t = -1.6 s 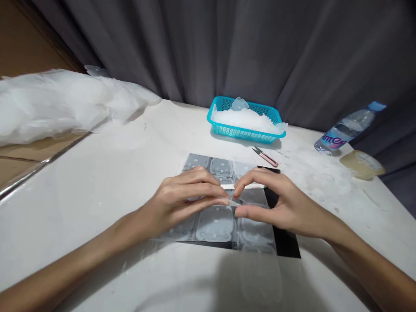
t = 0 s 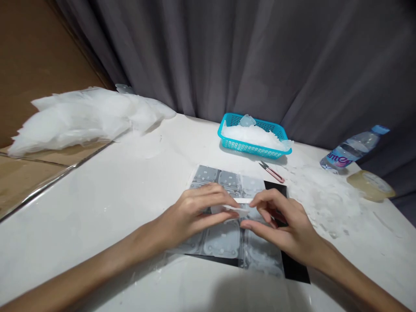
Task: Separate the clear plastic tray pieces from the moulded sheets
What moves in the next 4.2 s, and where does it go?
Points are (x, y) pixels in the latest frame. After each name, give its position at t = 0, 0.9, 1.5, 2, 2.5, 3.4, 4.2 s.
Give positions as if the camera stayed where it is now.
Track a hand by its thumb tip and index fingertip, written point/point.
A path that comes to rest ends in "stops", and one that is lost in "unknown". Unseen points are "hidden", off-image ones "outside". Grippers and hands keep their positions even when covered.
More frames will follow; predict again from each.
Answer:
translucent plastic tray piece: (234, 209) (233, 206) (231, 217) (233, 213) (235, 210) (234, 210) (233, 206)
left hand: (233, 217)/(242, 211) (234, 211)/(241, 210) (234, 222)/(243, 219) (238, 223)/(238, 216) (239, 221)/(228, 221) (239, 221)/(236, 217) (238, 202)/(233, 213)
right hand: (245, 224)/(251, 211) (244, 214)/(253, 223) (238, 225)/(249, 222) (248, 220)/(247, 222) (248, 214)/(246, 219) (245, 215)/(245, 223) (245, 207)/(247, 214)

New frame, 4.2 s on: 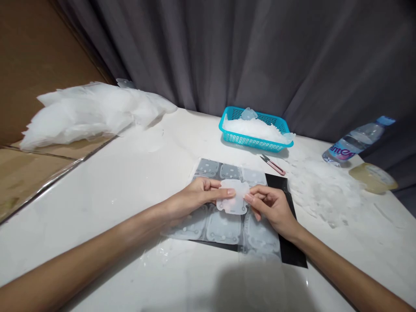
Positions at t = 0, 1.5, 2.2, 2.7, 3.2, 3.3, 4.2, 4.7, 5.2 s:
translucent plastic tray piece: hidden hidden hidden hidden hidden hidden (215, 174) (217, 175) (220, 182)
left hand: (238, 193)/(233, 203) (234, 193)/(233, 200) (188, 155)/(190, 152) (161, 145)/(153, 138) (151, 142)/(143, 139) (150, 142)/(140, 140) (213, 163)/(219, 194) (218, 172)/(221, 175) (220, 179)/(221, 181)
right hand: (245, 197)/(246, 205) (242, 196)/(241, 204) (237, 195)/(241, 205) (258, 131)/(259, 129) (242, 172)/(242, 171) (242, 173)/(242, 172) (223, 165)/(226, 174) (230, 170)/(230, 178) (238, 173)/(236, 171)

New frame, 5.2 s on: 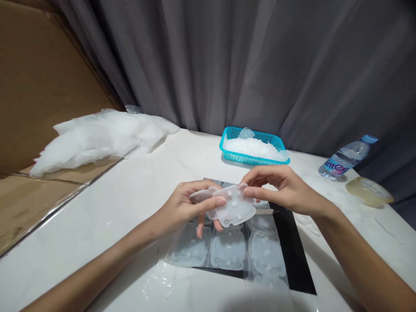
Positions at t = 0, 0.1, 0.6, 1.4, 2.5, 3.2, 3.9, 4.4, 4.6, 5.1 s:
translucent plastic tray piece: (228, 205) (227, 205) (234, 201) (226, 211) (226, 211) (231, 218) (232, 205) (232, 209) (233, 211) (234, 217)
left hand: (227, 202)/(228, 203) (227, 204)/(229, 204) (228, 195)/(234, 196) (235, 207)/(237, 214) (230, 212)/(240, 208) (234, 208)/(241, 219) (237, 213)/(234, 207) (236, 211)/(231, 214) (236, 213)/(229, 218) (237, 219)/(229, 222)
right hand: (244, 196)/(242, 193) (245, 197)/(242, 195) (256, 191)/(257, 193) (249, 204)/(242, 198) (239, 212)/(239, 210) (238, 208)/(242, 207) (245, 198)/(250, 200) (241, 202)/(245, 203) (243, 205)/(247, 207) (246, 211)/(252, 216)

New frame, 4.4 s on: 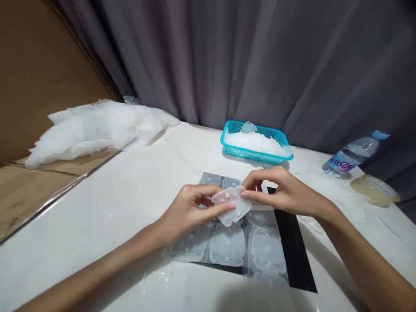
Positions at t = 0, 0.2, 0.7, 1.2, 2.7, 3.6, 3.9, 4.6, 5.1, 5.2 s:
translucent plastic tray piece: (231, 205) (233, 207) (233, 213) (235, 213) (231, 205) (238, 213) (238, 217) (238, 228) stops
left hand: (236, 207)/(231, 210) (236, 210)/(229, 214) (237, 215)/(228, 218) (238, 217)/(233, 214) (235, 208)/(224, 214) (236, 205)/(237, 211) (237, 206)/(238, 210) (237, 216)/(233, 209) stops
right hand: (241, 197)/(246, 199) (244, 201)/(248, 203) (246, 208)/(253, 213) (248, 201)/(244, 206) (243, 201)/(245, 198) (243, 205)/(242, 202) (245, 203)/(243, 202) (242, 208)/(241, 207) stops

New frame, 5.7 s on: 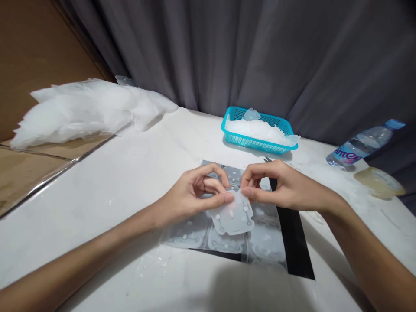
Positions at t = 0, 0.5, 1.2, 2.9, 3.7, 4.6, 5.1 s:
translucent plastic tray piece: (232, 213) (228, 209) (227, 198) (262, 130) (260, 129) hidden hidden
translucent plastic tray piece: hidden hidden hidden hidden (227, 189) (225, 208) (229, 204)
left hand: (236, 199)/(227, 191) (235, 194)/(230, 191) (232, 195)/(229, 178) unknown
right hand: (243, 194)/(244, 198) (243, 199)/(238, 193) (242, 215)/(247, 209) (268, 128)/(267, 135) (258, 145)/(262, 122) (238, 222)/(251, 221) (241, 209)/(249, 212)

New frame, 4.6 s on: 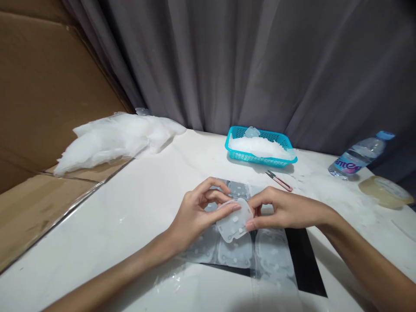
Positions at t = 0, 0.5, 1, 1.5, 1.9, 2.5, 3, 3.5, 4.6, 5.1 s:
translucent plastic tray piece: (234, 220) (237, 216) (241, 215) (238, 221) (238, 222) (235, 219) (238, 219) (238, 210) (235, 210) (239, 216)
left hand: (238, 207)/(228, 196) (239, 209)/(234, 195) (240, 207)/(239, 214) (240, 209)/(239, 216) (242, 210)/(239, 214) (243, 211)/(237, 211) (241, 212)/(240, 214) (235, 211)/(243, 208) (234, 215)/(244, 212) (240, 201)/(237, 207)
right hand: (247, 233)/(258, 232) (248, 221)/(256, 224) (247, 208)/(249, 210) (248, 217)/(253, 217) (246, 215)/(250, 218) (247, 220)/(251, 219) (248, 213)/(245, 210) (250, 217)/(247, 209) (248, 211)/(253, 211) (246, 205)/(242, 198)

